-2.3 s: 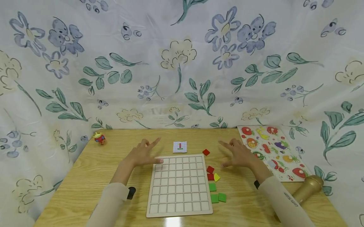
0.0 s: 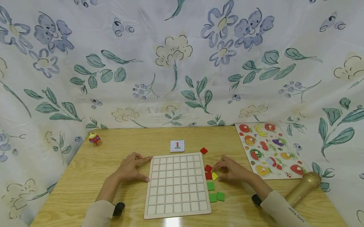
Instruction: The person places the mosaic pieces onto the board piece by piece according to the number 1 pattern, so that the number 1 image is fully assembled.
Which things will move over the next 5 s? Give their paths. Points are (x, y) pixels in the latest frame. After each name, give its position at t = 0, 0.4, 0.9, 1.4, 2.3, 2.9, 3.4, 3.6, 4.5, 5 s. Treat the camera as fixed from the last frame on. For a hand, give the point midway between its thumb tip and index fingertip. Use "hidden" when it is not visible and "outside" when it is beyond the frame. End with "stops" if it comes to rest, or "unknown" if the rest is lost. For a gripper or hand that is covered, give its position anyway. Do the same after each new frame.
yellow mosaic tile: (214, 177) (214, 176) (215, 176) (210, 170) (193, 165) (183, 166) (179, 165) (177, 165) (170, 166) (170, 167)
right hand: (211, 176) (211, 177) (213, 177) (209, 172) (192, 167) (181, 167) (177, 167) (175, 167) (168, 168) (167, 168)

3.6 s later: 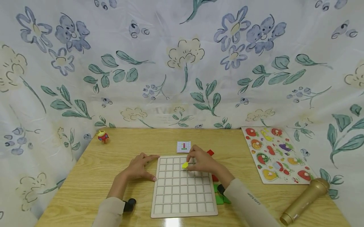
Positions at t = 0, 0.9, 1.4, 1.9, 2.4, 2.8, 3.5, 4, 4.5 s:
yellow mosaic tile: (185, 165) (177, 167) stops
right hand: (183, 167) (176, 168) (174, 168) (177, 166) (182, 165) (190, 164) (203, 160) (204, 157) (206, 155)

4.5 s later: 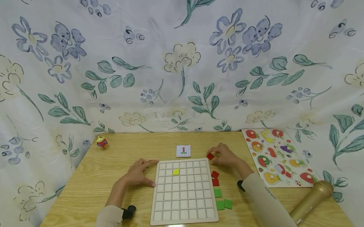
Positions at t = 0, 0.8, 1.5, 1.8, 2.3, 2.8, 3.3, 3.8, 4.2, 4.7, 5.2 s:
red mosaic tile: (210, 156) (210, 157) (211, 158) (212, 158) (209, 158) (204, 160) (198, 162) (194, 164) (190, 166) (185, 169) (183, 170)
right hand: (205, 158) (208, 158) (209, 159) (210, 159) (207, 160) (202, 162) (196, 165) (192, 167) (188, 169) (183, 171) (181, 172)

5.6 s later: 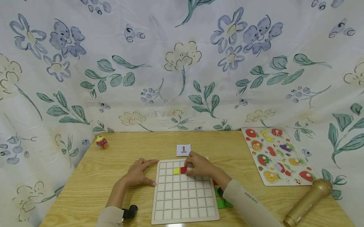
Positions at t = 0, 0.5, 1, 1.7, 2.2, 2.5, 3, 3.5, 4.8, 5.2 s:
right hand: (181, 171) (182, 169) (187, 169) (200, 173) (208, 179) (211, 182) (212, 183) (213, 182) stops

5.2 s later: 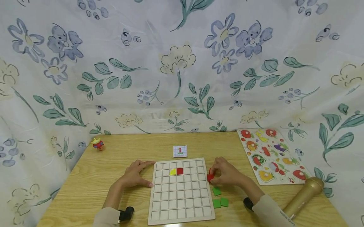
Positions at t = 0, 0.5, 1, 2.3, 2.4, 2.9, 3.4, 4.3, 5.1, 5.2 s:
red mosaic tile: (210, 178) (204, 178) (198, 178) (187, 178) (186, 178) (184, 178) (180, 177) stops
right hand: (207, 180) (201, 179) (195, 180) (184, 181) (183, 180) (181, 179) (178, 179) (181, 176) (195, 176) (197, 176)

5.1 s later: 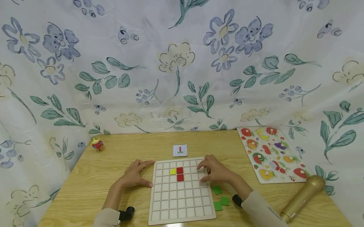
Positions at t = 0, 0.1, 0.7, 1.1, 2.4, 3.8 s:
red mosaic tile: (212, 170) (212, 170) (212, 171) (212, 171) (210, 171) (192, 177)
right hand: (195, 176) (197, 175) (206, 173) (208, 173) (209, 173) (191, 179)

